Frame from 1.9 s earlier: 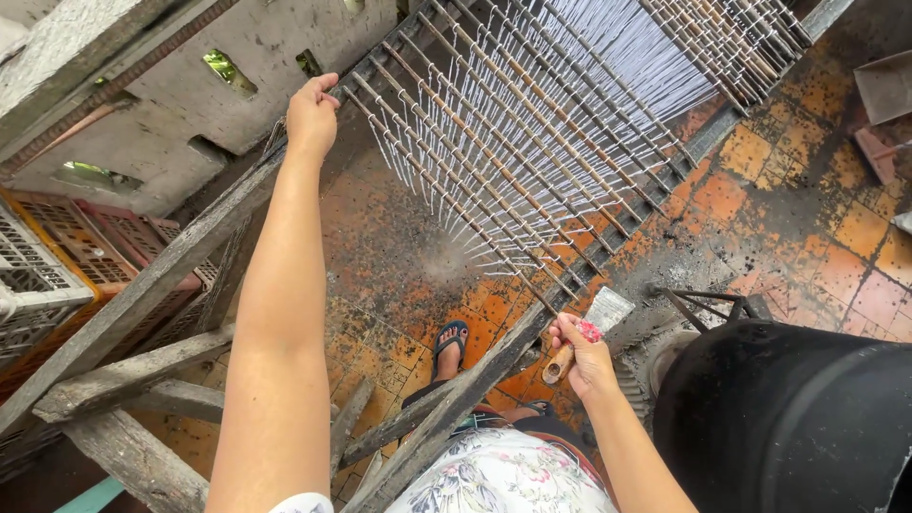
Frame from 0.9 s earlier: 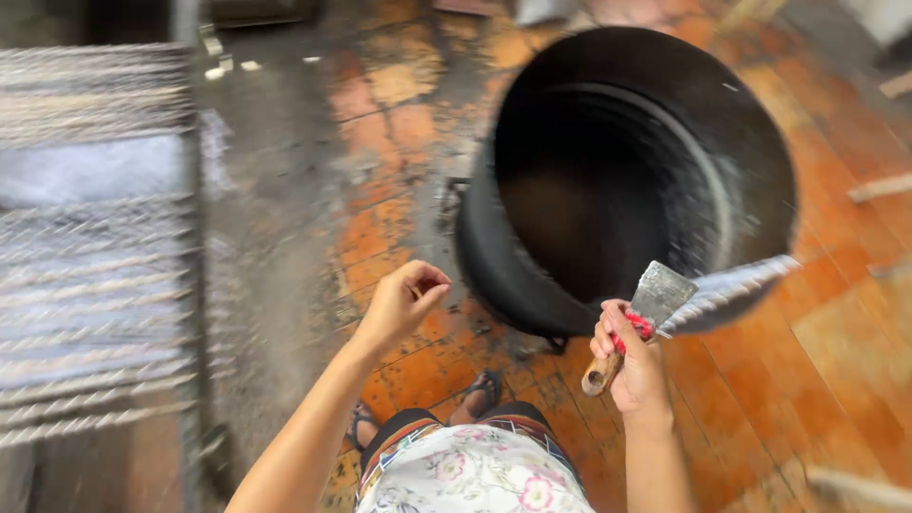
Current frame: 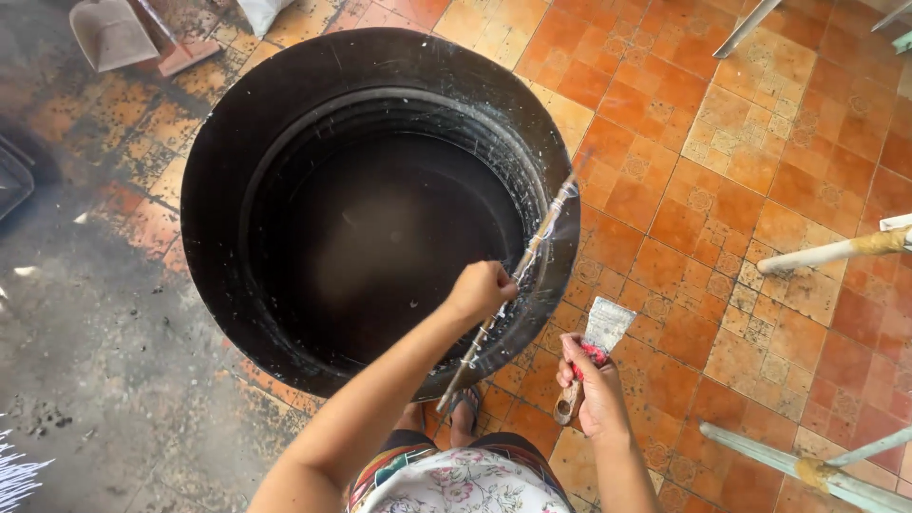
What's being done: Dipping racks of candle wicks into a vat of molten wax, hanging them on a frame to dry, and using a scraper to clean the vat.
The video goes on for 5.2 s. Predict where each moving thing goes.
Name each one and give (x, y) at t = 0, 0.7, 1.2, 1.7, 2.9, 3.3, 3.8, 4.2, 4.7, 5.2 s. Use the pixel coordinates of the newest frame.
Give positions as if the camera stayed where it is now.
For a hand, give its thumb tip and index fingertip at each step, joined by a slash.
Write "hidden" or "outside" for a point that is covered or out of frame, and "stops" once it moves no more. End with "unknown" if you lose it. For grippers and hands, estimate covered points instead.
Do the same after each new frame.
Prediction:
metal scraper with red and wooden handle: (591, 355) (491, 298) (486, 291) (484, 289) (489, 295) (478, 190) (453, 179) (449, 207) (456, 212) (458, 221)
wooden rod with white wicks: (513, 282) (391, 200) (416, 217) (421, 217) (414, 219) (351, 195) (303, 258) (310, 282) (308, 292) (300, 298)
left hand: (508, 290)/(500, 298) (384, 229)/(378, 228) (410, 242)/(401, 243) (416, 246)/(410, 249) (406, 246)/(399, 251) (349, 217)/(344, 214) (319, 253)/(318, 247) (325, 272)/(325, 263) (322, 281)/(324, 270) (317, 283)/(317, 274)
right hand: (568, 342)/(567, 341) (483, 298)/(481, 294) (476, 290)/(476, 286) (475, 289)/(474, 285) (472, 290)/(473, 285) (448, 202)/(451, 188) (444, 203)/(437, 181) (444, 230)/(440, 210) (454, 237)/(455, 219) (450, 258)/(453, 225)

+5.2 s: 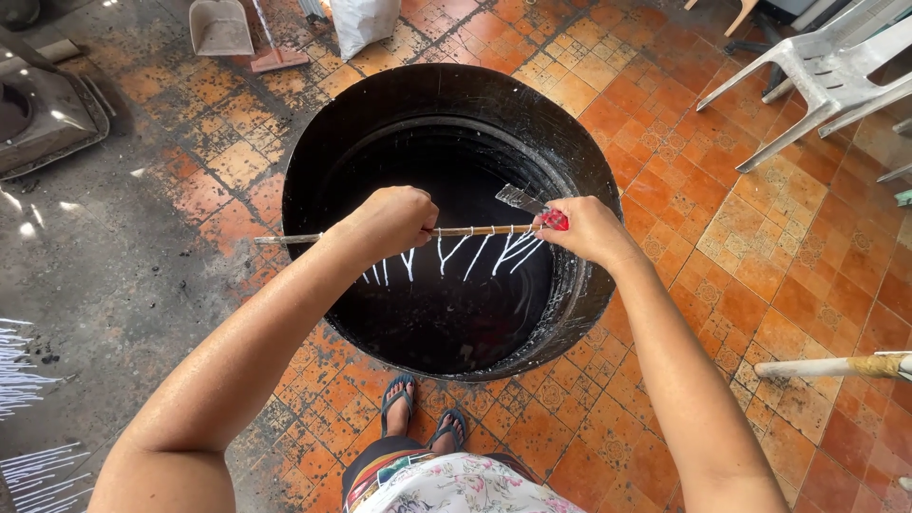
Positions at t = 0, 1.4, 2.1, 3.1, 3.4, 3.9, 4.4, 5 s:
metal scraper with red and wooden handle: (550, 217) (563, 213) (573, 216) (599, 214) (602, 218) (591, 217) (610, 216) (571, 259)
wooden rod with white wicks: (433, 232) (440, 231) (447, 230) (461, 229) (461, 228) (453, 229) (462, 227) (475, 204)
left hand: (422, 239)/(423, 232) (388, 230)/(388, 216) (366, 217)/(363, 208) (338, 230)/(339, 230) (334, 228)/(335, 229) (334, 228)/(336, 229) (326, 225)/(330, 227) (318, 217)/(323, 219)
right hand: (537, 245)/(543, 220) (555, 237)/(555, 223) (563, 242)/(563, 228) (586, 240)/(593, 218) (589, 236)/(597, 219) (573, 239)/(583, 226) (586, 236)/(593, 224) (567, 259)/(565, 260)

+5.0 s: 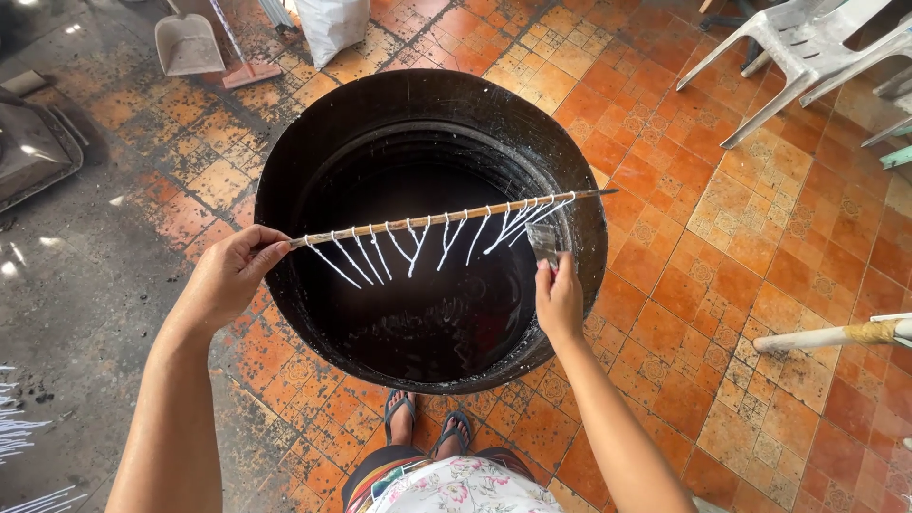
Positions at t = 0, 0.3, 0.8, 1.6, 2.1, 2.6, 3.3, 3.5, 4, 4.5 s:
metal scraper with red and wooden handle: (550, 262) (525, 269) (532, 286) (508, 279) (565, 253) (536, 245) (506, 285) (512, 265) (482, 289) (481, 257)
wooden rod with white wicks: (445, 218) (450, 207) (448, 186) (456, 193) (456, 193) (465, 190) (451, 182) (452, 183) (461, 177) (474, 189)
right hand: (546, 263)/(545, 263) (521, 271)/(525, 279) (524, 299)/(531, 293) (509, 291)/(514, 285) (553, 260)/(561, 253) (529, 253)/(536, 252) (505, 294)/(512, 297) (504, 272)/(510, 260) (483, 300)/(489, 296) (475, 266)/(482, 257)

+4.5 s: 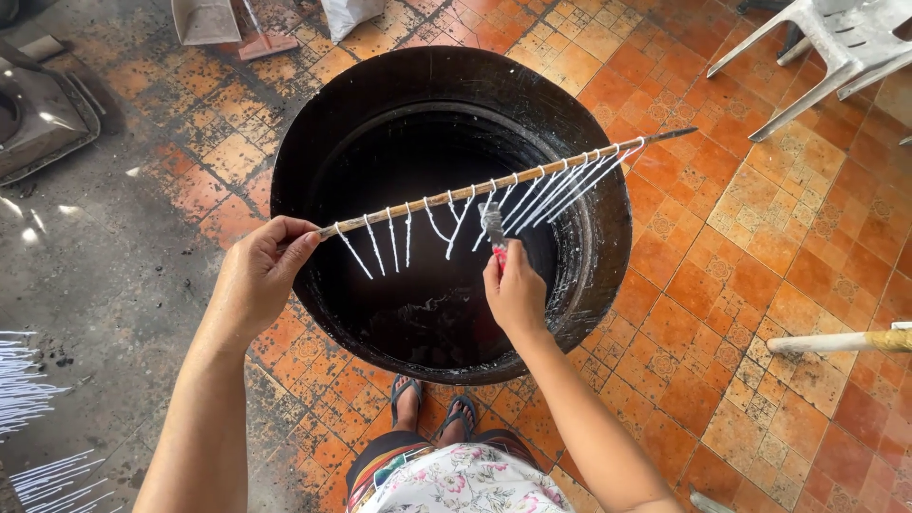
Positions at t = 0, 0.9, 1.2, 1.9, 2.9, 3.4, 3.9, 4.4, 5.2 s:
metal scraper with red and wooden handle: (499, 251) (473, 264) (470, 283) (496, 264) (467, 284) (470, 333) (502, 222) (498, 224) (644, 217)
wooden rod with white wicks: (499, 182) (518, 191) (529, 189) (533, 198) (538, 196) (544, 189) (538, 211) (540, 216) (532, 232)
left hand: (310, 233)/(316, 239) (335, 240)/(336, 244) (338, 238)/(342, 244) (348, 245)/(351, 249) (356, 243)/(359, 246) (357, 238)/(360, 241) (364, 243)/(366, 246) (371, 247)/(373, 249) (338, 279)/(344, 280)
right hand: (492, 260)/(500, 250) (470, 277)/(480, 270) (470, 297)/(478, 294) (487, 270)/(499, 267) (463, 292)/(470, 288) (480, 353)/(487, 350) (475, 232)/(475, 219) (482, 231)/(481, 220) (619, 230)/(617, 195)

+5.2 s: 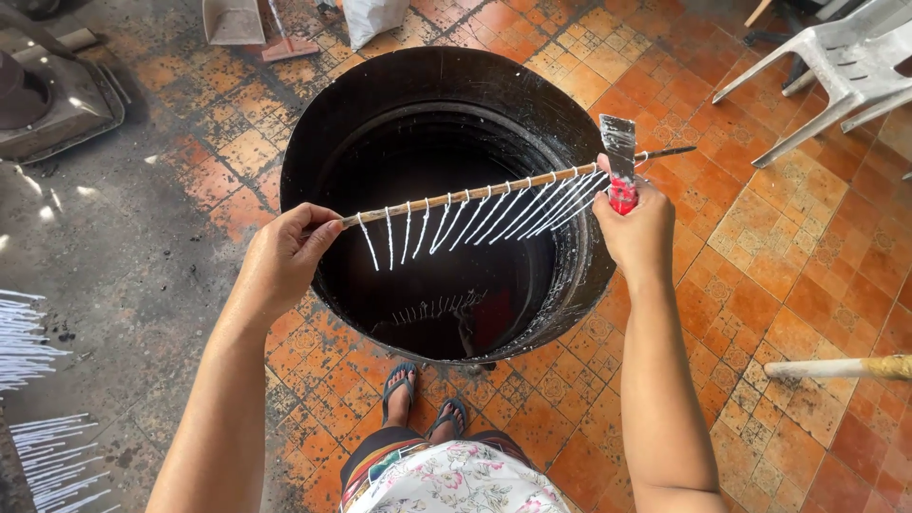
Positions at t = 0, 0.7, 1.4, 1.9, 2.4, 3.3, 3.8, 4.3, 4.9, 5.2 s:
metal scraper with red and wooden handle: (623, 190) (662, 182) outside outside outside outside outside outside outside outside
wooden rod with white wicks: (513, 185) (446, 175) outside outside outside outside outside stops
left hand: (333, 224)/(339, 228) (183, 326)/(197, 327) outside outside outside outside outside outside outside outside
right hand: (600, 201)/(598, 168) (607, 162)/(626, 132) outside outside outside outside outside outside outside outside

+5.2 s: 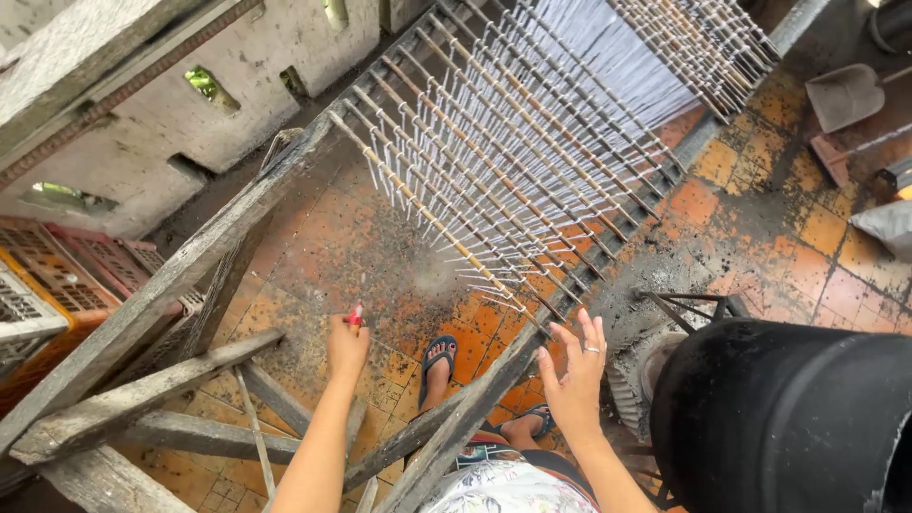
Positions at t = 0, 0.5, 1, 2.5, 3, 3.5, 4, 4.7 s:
metal scraper with red and wooden handle: (355, 315) (630, 338) outside outside outside outside outside outside
left hand: (360, 329)/(352, 324) (621, 359)/(627, 339) outside outside outside outside outside outside
right hand: (543, 351)/(547, 330) (685, 414)/(714, 393) outside outside outside outside outside outside

